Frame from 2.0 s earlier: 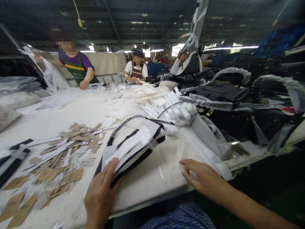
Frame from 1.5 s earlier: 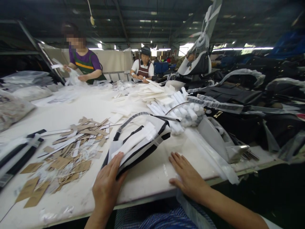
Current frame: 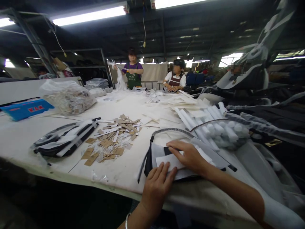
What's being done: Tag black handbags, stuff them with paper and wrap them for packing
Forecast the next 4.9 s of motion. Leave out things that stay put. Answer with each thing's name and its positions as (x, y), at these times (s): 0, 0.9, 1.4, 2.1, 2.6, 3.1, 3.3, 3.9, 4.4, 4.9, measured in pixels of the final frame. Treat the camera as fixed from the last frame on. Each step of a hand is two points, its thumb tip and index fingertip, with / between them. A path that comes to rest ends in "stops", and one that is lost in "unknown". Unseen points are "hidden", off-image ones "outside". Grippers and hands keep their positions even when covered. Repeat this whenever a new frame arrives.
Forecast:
translucent wrapping paper strip: (160, 153) (160, 149) (159, 140) (179, 183) (178, 195) (179, 194) (179, 195) (180, 194) (181, 200) (185, 217)
left hand: (169, 176)/(176, 169) (176, 180)/(181, 172) (176, 180)/(182, 171) (175, 184)/(178, 176) (170, 187)/(176, 176) (169, 186)/(177, 176) (169, 186)/(177, 176) (168, 185)/(176, 175) (166, 184)/(176, 174) (168, 186)/(176, 176)
right hand: (171, 148)/(166, 146) (156, 137)/(156, 138) (157, 131)/(157, 132) (180, 175)/(175, 177) (185, 196)/(177, 193) (163, 154)/(163, 158) (165, 153)/(162, 156) (191, 208)/(181, 203) (190, 221)/(179, 219) outside

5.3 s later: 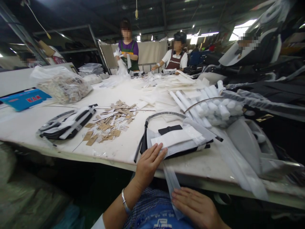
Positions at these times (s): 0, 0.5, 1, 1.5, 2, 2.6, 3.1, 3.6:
black handbag with white padding: (175, 139) (173, 138) (168, 137) (168, 136) (168, 137) (168, 136) stops
translucent wrapping paper strip: (173, 183) (169, 166) (160, 143) (158, 140) (156, 139) (157, 138) (158, 138) (160, 139)
left hand: (159, 158)/(166, 150) (158, 157)/(166, 150) (156, 156)/(161, 152) (155, 154)/(161, 149) (160, 157)/(162, 145) (162, 157)/(164, 144) stops
right hand: (185, 210)/(173, 203) (171, 164)/(164, 165) (157, 135)/(155, 137) (157, 136)/(158, 132) (157, 134)/(157, 132) (268, 136)/(271, 146) (298, 131)/(277, 144) outside

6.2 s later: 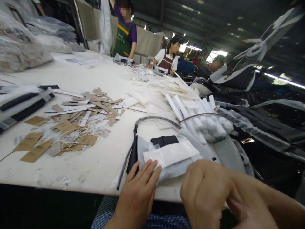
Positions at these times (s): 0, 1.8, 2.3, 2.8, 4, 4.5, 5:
piece of clear tape: hidden (155, 158) (155, 158) (155, 158) (151, 153) stops

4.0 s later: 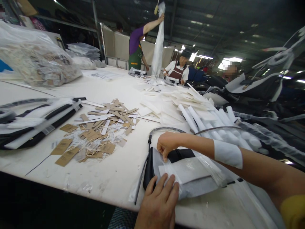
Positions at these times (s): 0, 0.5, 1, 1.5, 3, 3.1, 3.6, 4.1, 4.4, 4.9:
black handbag with white padding: (183, 172) (184, 172) (185, 173) (188, 177) (196, 184) (195, 182) (199, 177) hidden hidden outside
translucent wrapping paper strip: (168, 173) (169, 173) (170, 172) (171, 178) (178, 187) (178, 187) (170, 180) outside outside (178, 208)
right hand: (166, 163)/(165, 155) (167, 164)/(166, 156) (166, 163)/(163, 155) (162, 159)/(163, 154) (208, 157)/(203, 149) (221, 165)/(218, 158) (224, 169)/(227, 151) (244, 154)/(210, 133) (282, 126)/(241, 116) (226, 181)/(199, 153)

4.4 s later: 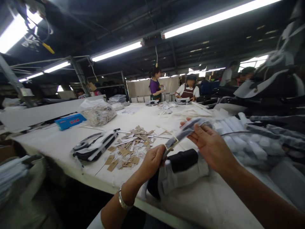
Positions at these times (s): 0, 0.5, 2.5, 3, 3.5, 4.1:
black handbag with white padding: (179, 170) (172, 172) hidden (182, 143) stops
pile of white foam strips: (195, 111) (195, 111) (195, 111) (195, 111) (195, 110) (202, 107)
left hand: (164, 144)/(166, 158) (159, 145)/(164, 141) unknown
right hand: (196, 123)/(187, 122) (187, 155)/(180, 147) (194, 129)/(193, 130) (198, 101)/(199, 100) (199, 112)/(202, 110) (205, 114)/(208, 112)

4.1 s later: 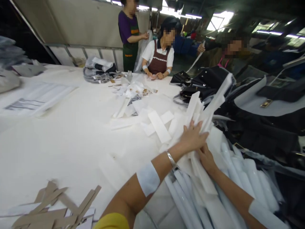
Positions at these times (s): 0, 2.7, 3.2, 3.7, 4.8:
pile of white foam strips: (193, 130) (183, 137) (177, 131) (168, 131) (163, 138)
right hand: (195, 147)/(198, 137) (209, 145)/(210, 144) (215, 147)/(215, 141) (217, 160)/(213, 150) (151, 134)/(159, 136)

